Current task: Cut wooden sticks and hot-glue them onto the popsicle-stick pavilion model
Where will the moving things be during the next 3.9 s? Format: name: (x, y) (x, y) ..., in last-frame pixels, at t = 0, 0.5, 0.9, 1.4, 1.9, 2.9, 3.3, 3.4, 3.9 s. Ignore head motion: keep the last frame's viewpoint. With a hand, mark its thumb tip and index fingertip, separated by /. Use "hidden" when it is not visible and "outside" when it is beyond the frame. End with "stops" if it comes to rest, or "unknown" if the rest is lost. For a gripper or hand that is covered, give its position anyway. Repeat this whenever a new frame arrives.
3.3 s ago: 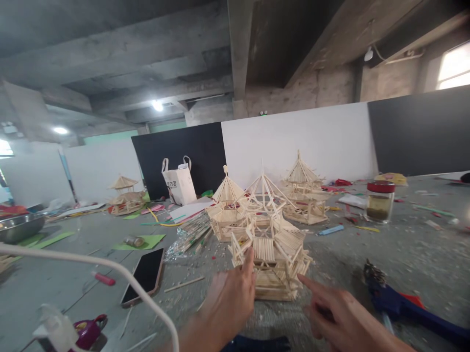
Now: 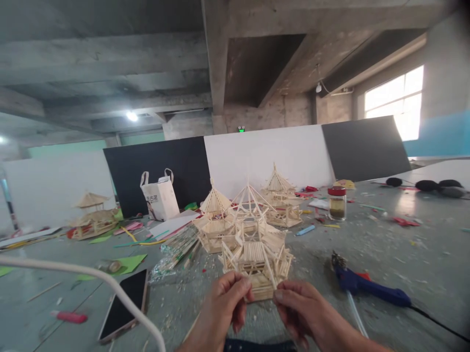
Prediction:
thin wooden stick: (269, 271) (271, 267) (271, 268) (270, 269) (269, 267) (268, 268) (268, 264) (267, 264) (268, 281)
left hand: (249, 278)/(251, 299) (259, 279)/(260, 300) (258, 278)/(259, 298) (267, 275)/(270, 291) (271, 268)/(275, 271) (269, 265)/(275, 264) (268, 264)/(273, 262) (268, 264)/(272, 263) (268, 276)/(274, 278)
right hand: (272, 292)/(280, 312) (277, 284)/(284, 303) (277, 285)/(285, 302) (276, 287)/(280, 302) (275, 283)/(277, 300) (272, 283)/(273, 296) (271, 283)/(270, 296) (270, 283)/(271, 296) (267, 301)/(268, 323)

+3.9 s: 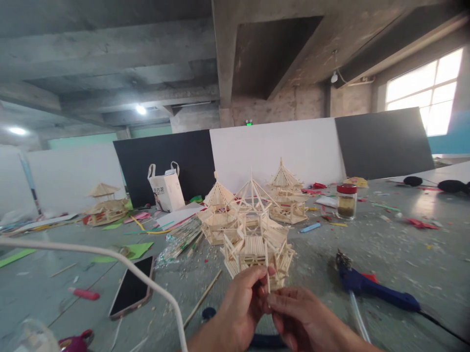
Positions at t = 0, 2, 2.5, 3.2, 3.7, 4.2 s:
blue cutting pliers: (261, 342) hidden hidden (221, 335) (227, 330) hidden
thin wooden stick: (267, 274) (190, 298) (191, 299) hidden hidden hidden
left hand: (267, 269)/(273, 271) (185, 300)/(194, 287) (187, 307)/(196, 287) (183, 324)/(194, 329) (181, 337)/(199, 330) (180, 330)/(195, 324)

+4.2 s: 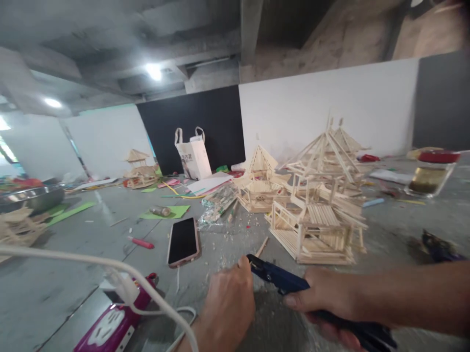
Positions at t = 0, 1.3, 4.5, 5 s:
blue cutting pliers: hidden (287, 289) (269, 315) (269, 315)
thin wooden stick: hidden hidden (248, 238) (261, 253)
left hand: (236, 281)/(248, 277) (239, 278)/(246, 277) (238, 246)/(242, 259) (256, 255)/(256, 276)

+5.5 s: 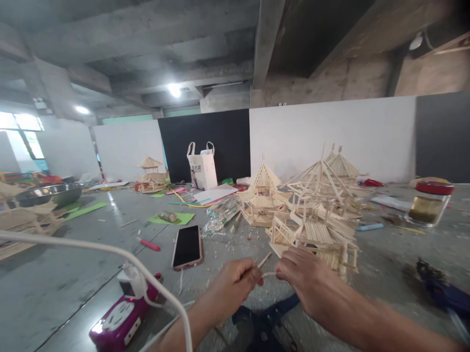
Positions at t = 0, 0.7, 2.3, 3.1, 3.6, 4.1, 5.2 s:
thin wooden stick: (262, 262) (263, 278) (291, 214) (278, 226) (220, 238) (247, 257) (251, 262)
short wooden stick piece: (270, 275) (270, 273) (229, 257) (229, 257) (228, 268) (250, 249) (253, 265)
left hand: (265, 270)/(263, 289) (266, 265)/(265, 277) (289, 219)/(290, 219) (278, 230)/(277, 231) (225, 234)/(222, 240) (250, 250)/(248, 256) (257, 261)/(253, 264)
right hand: (288, 276)/(282, 287) (273, 266)/(273, 279) unknown

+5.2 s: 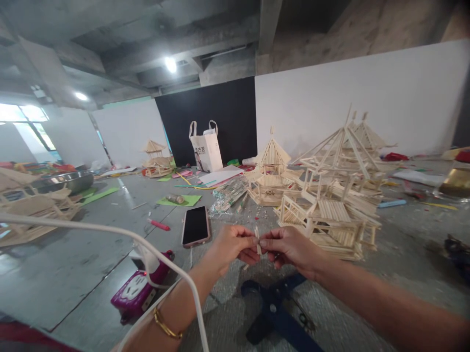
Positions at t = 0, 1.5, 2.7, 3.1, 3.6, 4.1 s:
thin wooden stick: (257, 241) (258, 246) (254, 232) stops
short wooden stick piece: (259, 243) (260, 249) (255, 236) stops

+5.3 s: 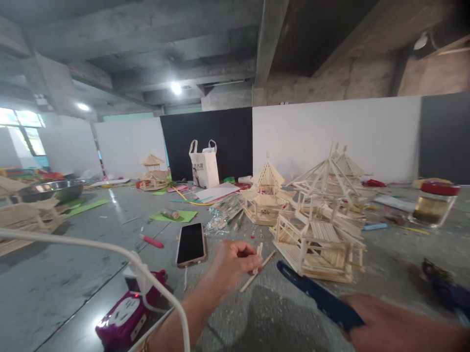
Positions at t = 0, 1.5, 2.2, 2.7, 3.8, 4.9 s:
blue cutting pliers: hidden (294, 276) (259, 263) (257, 260) (260, 260) (288, 261)
thin wooden stick: (258, 257) (240, 234) (228, 225) (229, 226) (232, 227) hidden
short wooden stick piece: (260, 255) (242, 237) (229, 227) (230, 228) (233, 229) hidden
left hand: (264, 259)/(263, 267) (244, 233)/(243, 241) (226, 226)/(222, 226) (231, 227)/(228, 229) (233, 227)/(231, 230) (250, 252)/(248, 257)

